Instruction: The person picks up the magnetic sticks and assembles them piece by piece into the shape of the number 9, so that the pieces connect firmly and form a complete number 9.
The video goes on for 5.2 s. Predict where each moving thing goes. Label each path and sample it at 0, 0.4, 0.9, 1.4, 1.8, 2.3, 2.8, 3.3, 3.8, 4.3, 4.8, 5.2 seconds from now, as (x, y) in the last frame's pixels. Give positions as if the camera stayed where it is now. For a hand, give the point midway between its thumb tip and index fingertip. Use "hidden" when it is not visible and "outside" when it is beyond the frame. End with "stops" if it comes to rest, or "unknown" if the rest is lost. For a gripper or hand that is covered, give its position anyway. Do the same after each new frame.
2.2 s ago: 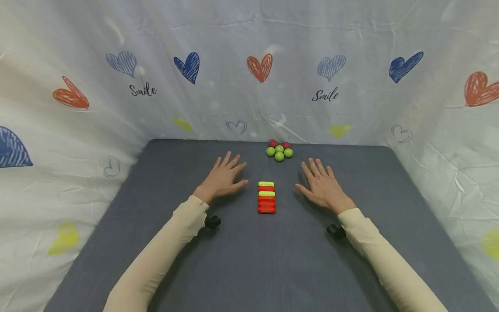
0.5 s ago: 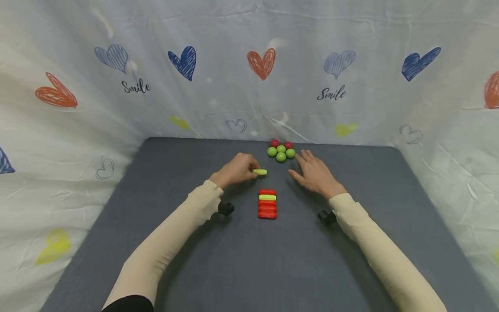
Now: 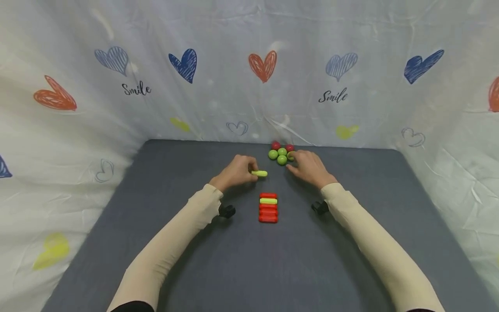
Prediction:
lime green magnetic stick: (260, 173) (261, 172) (263, 172) (272, 172) (275, 173) (274, 170) (279, 168) (279, 167) (277, 166) (277, 165) (276, 166) (272, 166)
green magnetic ball: (281, 159) (282, 159) (285, 159) (287, 172) (288, 174) (286, 170) (291, 170) (292, 167) (290, 167) (289, 166) stops
green magnetic ball: (273, 154) (273, 154) (273, 154) (273, 154) (273, 154) (273, 154) (273, 154) (274, 154) (266, 159) (263, 165) (263, 165) (259, 165)
left hand: (255, 176) (257, 174) (260, 173) (269, 173) (271, 174) (270, 170) (271, 153) (271, 155) (266, 158) (262, 167) stops
right hand: (286, 163) (281, 163) (283, 160) (285, 173) (284, 175) (281, 171) (287, 169) (287, 168) (286, 166) (285, 166) (285, 166) (281, 166)

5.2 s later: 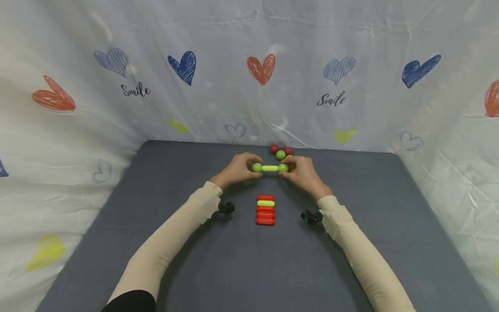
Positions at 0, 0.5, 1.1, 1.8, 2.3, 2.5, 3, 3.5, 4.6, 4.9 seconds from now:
red magnetic stick: (266, 198) (266, 198) (266, 198) (266, 198) (266, 194) (269, 191) (280, 187) stops
right hand: (278, 168) (277, 169) (274, 173) (266, 197) (266, 197) (270, 193) (280, 190) stops

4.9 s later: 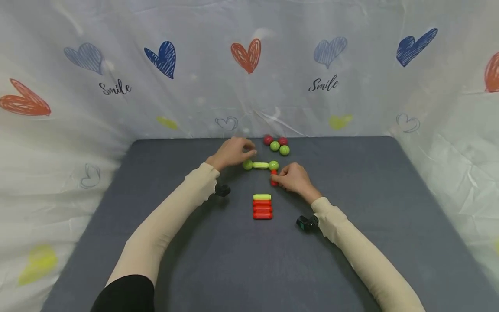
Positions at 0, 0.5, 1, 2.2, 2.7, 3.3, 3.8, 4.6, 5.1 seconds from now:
lime green magnetic stick: (262, 197) (262, 197) (262, 197) (245, 181) (245, 177) stops
green magnetic ball: (285, 150) (285, 150) (285, 150) (285, 150) (285, 150) (285, 150) (284, 149) (284, 149) (251, 188)
left hand: (255, 152) (261, 142) (258, 182) (244, 184) (245, 178) stops
right hand: (274, 182) (274, 180) (273, 181) (271, 165) (262, 166) (262, 165) (281, 153) (282, 152) (254, 193)

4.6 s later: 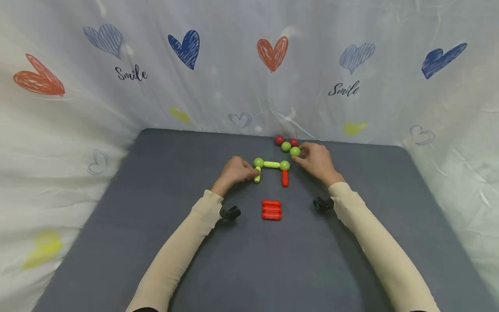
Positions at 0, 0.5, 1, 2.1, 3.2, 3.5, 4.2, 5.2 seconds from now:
green magnetic ball: (296, 152) (261, 188) (256, 185) stops
red magnetic stick: (271, 204) (271, 204) (271, 204) (271, 204) (271, 186) stops
left hand: (255, 176) (254, 175) (253, 176) (254, 185) (255, 185) (256, 185) (256, 181) (265, 187)
right hand: (294, 154) (264, 193) (257, 191) (274, 204) (274, 189) stops

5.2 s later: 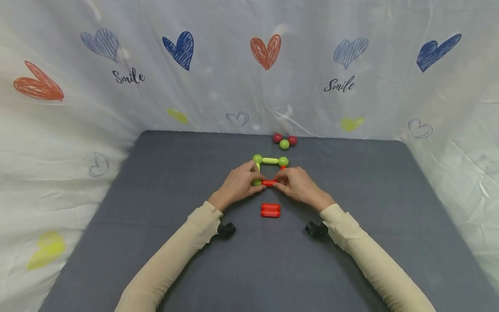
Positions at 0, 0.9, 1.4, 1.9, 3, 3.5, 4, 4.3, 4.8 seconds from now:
green magnetic ball: (284, 144) (284, 145) (286, 145) (288, 171) (284, 184) stops
left hand: (263, 184) (263, 185) (264, 184) (264, 185) (264, 185) (264, 185) (264, 184) (264, 185) (263, 198)
right hand: (272, 184) (284, 144) (285, 146) (286, 172) stops

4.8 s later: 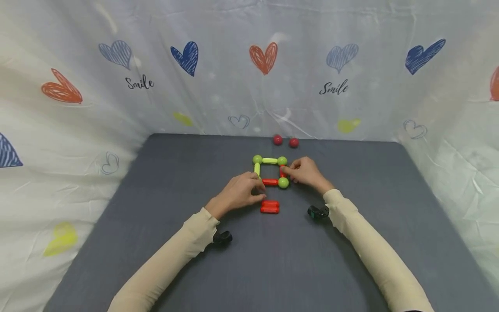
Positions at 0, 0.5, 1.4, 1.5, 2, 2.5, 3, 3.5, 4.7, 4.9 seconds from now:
red magnetic stick: (270, 204) (270, 203) (284, 198) stops
left hand: (263, 195) (261, 185) (263, 183) (263, 183) (263, 183) (263, 183) (266, 212) (269, 215) (275, 139) (276, 142)
right hand: (284, 173) (270, 203) (284, 202) (285, 200) stops

